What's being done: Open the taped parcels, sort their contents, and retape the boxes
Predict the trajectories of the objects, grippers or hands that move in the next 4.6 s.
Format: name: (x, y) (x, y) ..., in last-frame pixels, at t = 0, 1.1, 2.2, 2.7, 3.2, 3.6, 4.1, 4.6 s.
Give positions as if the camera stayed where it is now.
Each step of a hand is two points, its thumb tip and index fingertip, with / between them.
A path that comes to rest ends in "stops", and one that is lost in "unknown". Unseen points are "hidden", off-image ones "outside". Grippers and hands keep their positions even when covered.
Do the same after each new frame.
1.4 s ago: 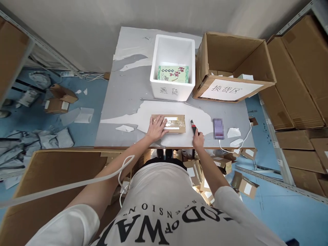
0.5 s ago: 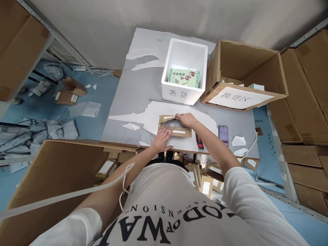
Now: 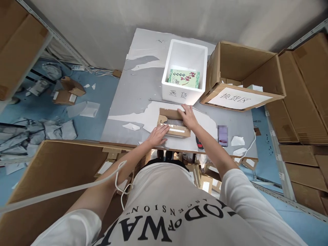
small taped cardboard box: (174, 124) (175, 128) (173, 129) (170, 126) (171, 125) (169, 126) (174, 129) (181, 133)
orange book with landscape cover: hidden hidden (175, 130) (170, 128) (170, 128) (171, 127) (181, 120) (186, 130)
white foam wrapping sleeve: hidden (173, 125) (173, 125) (170, 127) (170, 127) (170, 127) (181, 114) (189, 131)
left hand: (166, 140)/(170, 128) (167, 131)/(167, 133) (167, 140)/(159, 118) (167, 139)/(158, 119) (168, 139)/(159, 119) (167, 139)/(158, 119) (167, 135)/(159, 114) (187, 143)/(182, 134)
right hand: (180, 116)/(177, 111) (183, 133)/(177, 135) (181, 125)/(181, 121) (175, 126)/(177, 123) (179, 130)/(178, 124) (178, 132)/(176, 126) (188, 120)/(185, 115) (186, 142)/(187, 131)

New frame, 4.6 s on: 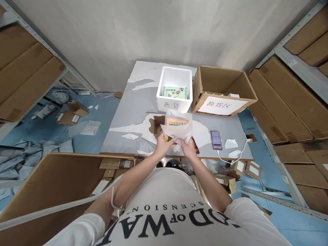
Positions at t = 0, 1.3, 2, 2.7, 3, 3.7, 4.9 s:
orange book with landscape cover: (176, 128) (195, 116) (187, 112) (180, 118) (175, 123) (177, 127) (182, 127)
white foam wrapping sleeve: (178, 126) (166, 133) (149, 131) (145, 131) stops
left hand: (178, 138)/(174, 133) (161, 137)/(160, 135) (148, 135)/(146, 134) (132, 126)/(125, 126) (169, 134)/(176, 135) (169, 139)/(166, 138) (174, 139)/(173, 139)
right hand: (177, 139)/(178, 131) (207, 107)/(203, 108) (195, 102)/(193, 104) (187, 108)/(185, 109) (183, 109)/(180, 111) (182, 114)/(180, 115) (184, 113)/(181, 112)

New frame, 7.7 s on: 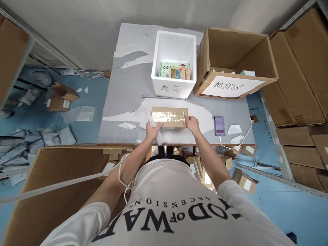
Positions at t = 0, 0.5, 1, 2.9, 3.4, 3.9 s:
small taped cardboard box: (170, 117) (170, 113) hidden (180, 116) (206, 142) (213, 195)
red and black utility knife: hidden (194, 128) (177, 108) (201, 131) stops
white foam wrapping sleeve: (150, 122) (152, 117) hidden (164, 120) (191, 147) (220, 175)
left hand: (161, 124)/(155, 121) (161, 113)/(155, 113) unknown
right hand: (184, 115)/(186, 123) (193, 135)/(197, 130) (185, 112)/(179, 105) (192, 132)/(195, 123) (220, 172)/(220, 164) (227, 219)/(220, 209)

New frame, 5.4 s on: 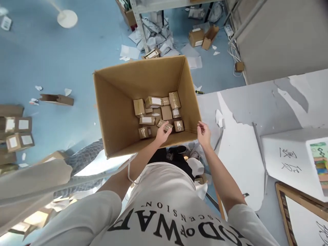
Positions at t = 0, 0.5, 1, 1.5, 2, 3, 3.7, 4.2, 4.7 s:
taped cardboard parcel with white label: (139, 107) (139, 107) (139, 107) (137, 106) (139, 114) (144, 114) (138, 108) (162, 122) (240, 163)
left hand: (172, 129)/(170, 123) (139, 119)/(136, 116) (136, 113)/(133, 115) (135, 112)/(136, 113) (141, 122)/(135, 121) (137, 118)/(138, 118) (115, 122)/(121, 112) (132, 131)/(140, 113) (216, 155)/(221, 137)
right hand: (199, 127)/(198, 123) (169, 111)/(170, 109) (150, 115)/(151, 113) unknown

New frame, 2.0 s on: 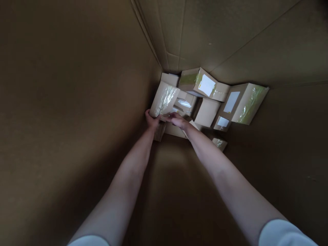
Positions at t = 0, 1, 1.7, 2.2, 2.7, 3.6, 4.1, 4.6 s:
taped cardboard parcel with white label: (165, 100) (177, 114) hidden hidden hidden hidden outside outside
left hand: (161, 115)/(151, 109) (160, 113)/(160, 110) unknown
right hand: (166, 117)/(169, 110) (188, 124)/(193, 114) unknown

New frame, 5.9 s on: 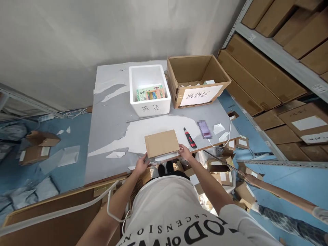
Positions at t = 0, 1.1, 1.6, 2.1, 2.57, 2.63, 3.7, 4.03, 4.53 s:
left hand: (151, 160)/(150, 154) (146, 146)/(146, 146) (146, 147)/(147, 146) (149, 159)/(144, 149) (148, 154)/(148, 150) (147, 151)/(148, 149) (151, 156)/(150, 152) (145, 148)/(147, 148) (144, 142)/(145, 150)
right hand: (177, 151)/(177, 146) (175, 140)/(177, 143) (175, 141)/(177, 143) (180, 143)/(178, 142) (175, 149)/(175, 145) (176, 146)/(175, 145) (176, 151)/(175, 145) (174, 142)/(176, 143) (173, 137)/(176, 141)

